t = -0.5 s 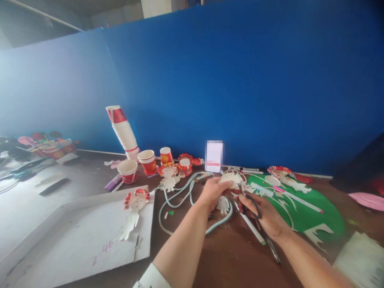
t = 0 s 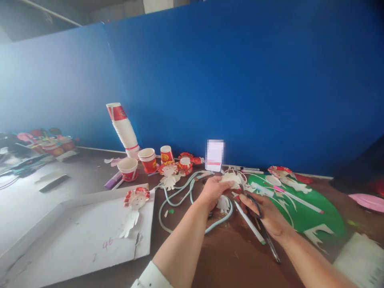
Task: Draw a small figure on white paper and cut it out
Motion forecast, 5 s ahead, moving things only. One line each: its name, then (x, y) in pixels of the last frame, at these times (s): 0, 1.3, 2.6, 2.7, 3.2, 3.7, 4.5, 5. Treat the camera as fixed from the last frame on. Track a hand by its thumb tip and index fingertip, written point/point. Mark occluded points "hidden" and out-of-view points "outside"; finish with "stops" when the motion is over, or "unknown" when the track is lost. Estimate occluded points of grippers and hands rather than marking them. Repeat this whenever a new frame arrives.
white paper figure cutout: (232, 180) (233, 180) (239, 190) (237, 190) (240, 190) (240, 191) (243, 191) (245, 190)
black-handled scissors: (248, 200) (248, 199) (251, 202) (251, 203) (251, 203) (249, 204) (250, 207) (251, 207)
left hand: (236, 181)/(234, 183) (236, 181)/(230, 185) (239, 184)/(234, 185) (237, 180)/(233, 184) (236, 184)/(231, 187) (238, 182)/(230, 187) (240, 184)/(232, 189) (239, 187)/(234, 191)

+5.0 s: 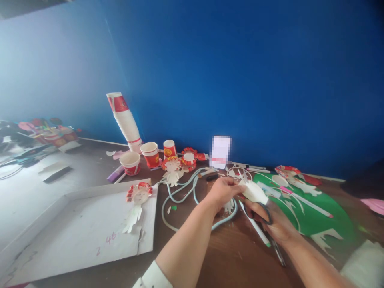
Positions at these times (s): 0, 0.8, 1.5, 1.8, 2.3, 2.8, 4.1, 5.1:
white paper figure cutout: (253, 191) (253, 191) (253, 191) (253, 190) (242, 191) (242, 191) (243, 190) (246, 188)
black-handled scissors: (257, 209) (258, 208) (258, 208) (258, 207) (256, 206) (255, 207) (265, 191) (268, 191)
left hand: (247, 187)/(241, 191) (247, 186)/(240, 191) (247, 186)/(239, 190) (247, 185)/(238, 189) (243, 180)/(235, 184) (241, 181)/(235, 186) (240, 185)/(236, 185) (251, 191)/(242, 192)
right hand: (247, 203)/(248, 211) (246, 203)/(250, 211) (246, 201)/(255, 216) (245, 202)/(256, 216) (245, 205)/(242, 203) (244, 203)/(238, 199) (254, 192)/(250, 184) (254, 192)/(253, 183)

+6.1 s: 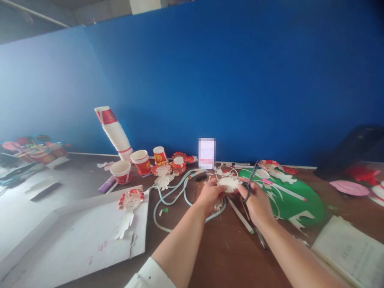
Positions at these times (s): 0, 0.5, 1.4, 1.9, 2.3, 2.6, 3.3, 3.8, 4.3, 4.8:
white paper figure cutout: (229, 183) (228, 181) (221, 174) (219, 175) (216, 174) stops
black-handled scissors: (249, 183) (249, 184) (243, 186) (235, 189) (233, 190) (232, 190) stops
left hand: (230, 186)/(225, 184) (234, 185)/(231, 185) (223, 179)/(219, 180) (225, 178)/(218, 182) (224, 176)/(219, 179) (224, 175)/(220, 178) (223, 172)/(220, 174) (221, 173)/(220, 172) stops
right hand: (236, 184)/(238, 177) (236, 184)/(237, 178) (231, 186)/(232, 180) (224, 192)/(223, 185) (225, 190)/(222, 191) (224, 194)/(220, 190) (225, 195)/(221, 189) (224, 192)/(221, 192) (223, 195)/(227, 205) (224, 194)/(227, 205)

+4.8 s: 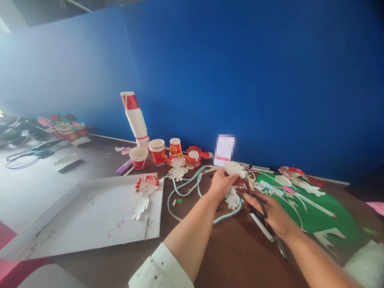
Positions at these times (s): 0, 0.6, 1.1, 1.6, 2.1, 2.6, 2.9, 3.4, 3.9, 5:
right hand: (244, 195)/(245, 206) (245, 193)/(245, 204) (244, 194)/(243, 204) (244, 195)/(243, 202) (244, 194)/(238, 196) (243, 195)/(237, 194) stops

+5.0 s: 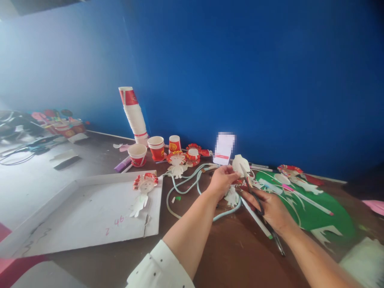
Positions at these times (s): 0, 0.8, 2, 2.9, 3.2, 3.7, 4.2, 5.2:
right hand: (242, 194)/(238, 189) (242, 193)/(237, 188) (241, 193)/(237, 188) (242, 194)/(237, 190) (242, 193)/(237, 190) (243, 191)/(243, 201) (242, 192)/(238, 192) (242, 194)/(237, 191)

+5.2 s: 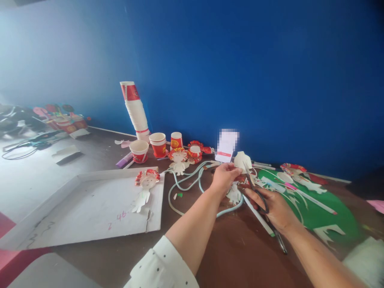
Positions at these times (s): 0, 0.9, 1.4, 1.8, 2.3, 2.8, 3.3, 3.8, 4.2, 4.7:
right hand: (245, 192)/(240, 188) (246, 191)/(248, 200) (246, 191)/(243, 192) (245, 191)/(242, 191) (247, 189)/(246, 196) (247, 190)/(244, 193) (247, 191)/(242, 192) (246, 191)/(241, 190) stops

